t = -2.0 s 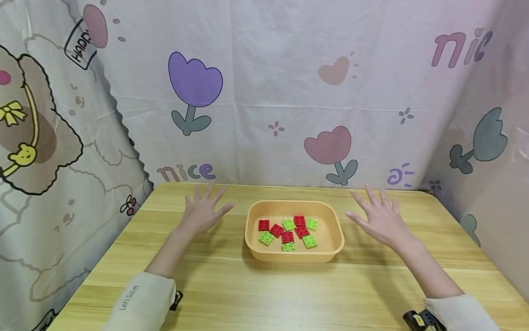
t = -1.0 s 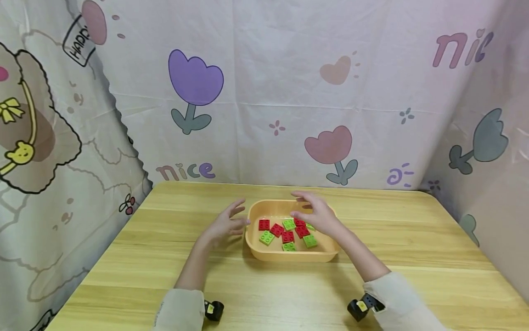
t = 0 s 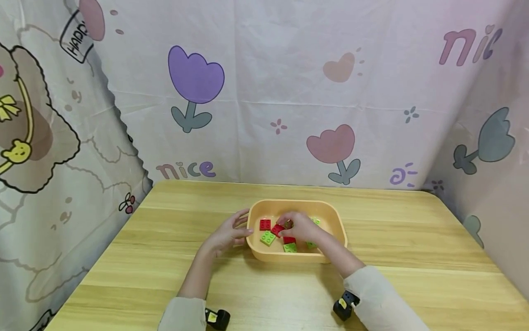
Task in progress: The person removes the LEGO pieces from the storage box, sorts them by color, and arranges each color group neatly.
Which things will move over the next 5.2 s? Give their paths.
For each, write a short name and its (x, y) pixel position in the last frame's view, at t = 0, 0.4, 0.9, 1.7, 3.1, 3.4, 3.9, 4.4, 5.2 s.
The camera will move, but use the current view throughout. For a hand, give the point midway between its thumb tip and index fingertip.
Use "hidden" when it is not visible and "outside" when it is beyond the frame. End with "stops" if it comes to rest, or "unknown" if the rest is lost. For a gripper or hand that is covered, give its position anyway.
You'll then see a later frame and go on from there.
red LEGO plate: (277, 230) (277, 230) (278, 229) (277, 224) (272, 250) (268, 264) (261, 278) (254, 283) (253, 280)
right hand: (272, 232) (272, 234) (273, 233) (274, 227) (268, 254) (265, 268) (257, 282) (250, 287) (248, 285)

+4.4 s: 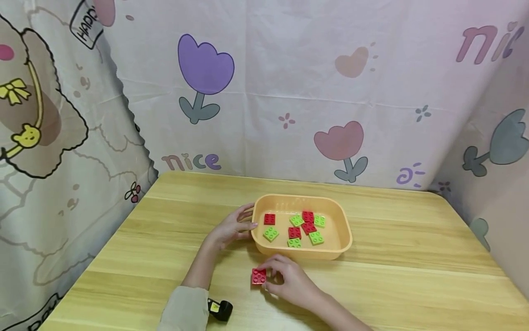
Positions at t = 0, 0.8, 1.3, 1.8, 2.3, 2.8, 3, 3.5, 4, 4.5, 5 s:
right hand: (254, 281) (253, 279) (253, 279) (252, 279) (253, 277) (251, 272) (255, 256) (266, 213) (262, 208) (264, 214) (264, 221)

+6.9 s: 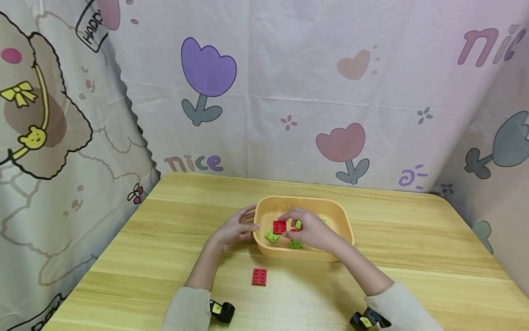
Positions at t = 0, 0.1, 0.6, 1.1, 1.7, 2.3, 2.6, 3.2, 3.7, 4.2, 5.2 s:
red LEGO plate: (279, 227) (280, 229) (283, 244) (281, 267) (280, 277) stops
right hand: (276, 230) (276, 232) (279, 248) (278, 271) (277, 281) (275, 282) (275, 282) (275, 282) (276, 282) (275, 282) (286, 252)

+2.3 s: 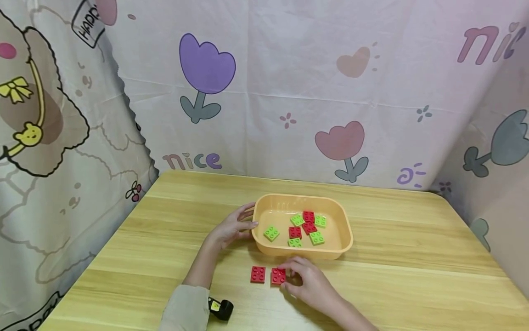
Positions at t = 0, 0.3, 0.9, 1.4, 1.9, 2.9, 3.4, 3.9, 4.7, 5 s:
right hand: (274, 281) (273, 280) (274, 280) (274, 280) (274, 280) (285, 251) (290, 224) (290, 227) (292, 233) (292, 234)

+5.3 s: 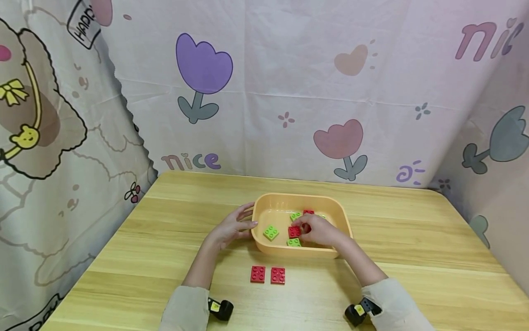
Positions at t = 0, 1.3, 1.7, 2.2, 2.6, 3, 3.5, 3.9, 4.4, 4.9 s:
red LEGO plate: (294, 232) (293, 226) (296, 231) (302, 238) (304, 247) (307, 261) (306, 269) (301, 274) stops
right hand: (291, 235) (291, 230) (294, 233) (298, 240) (301, 251) (305, 264) (303, 272) (298, 278) (292, 282) (293, 281)

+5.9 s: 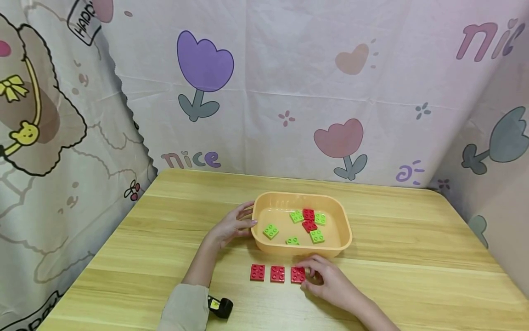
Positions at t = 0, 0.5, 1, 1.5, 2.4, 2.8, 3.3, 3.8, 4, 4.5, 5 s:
right hand: (293, 279) (295, 277) (302, 244) (303, 220) (303, 227) (298, 228) (299, 230) (298, 228) (298, 226) (300, 225) (306, 230)

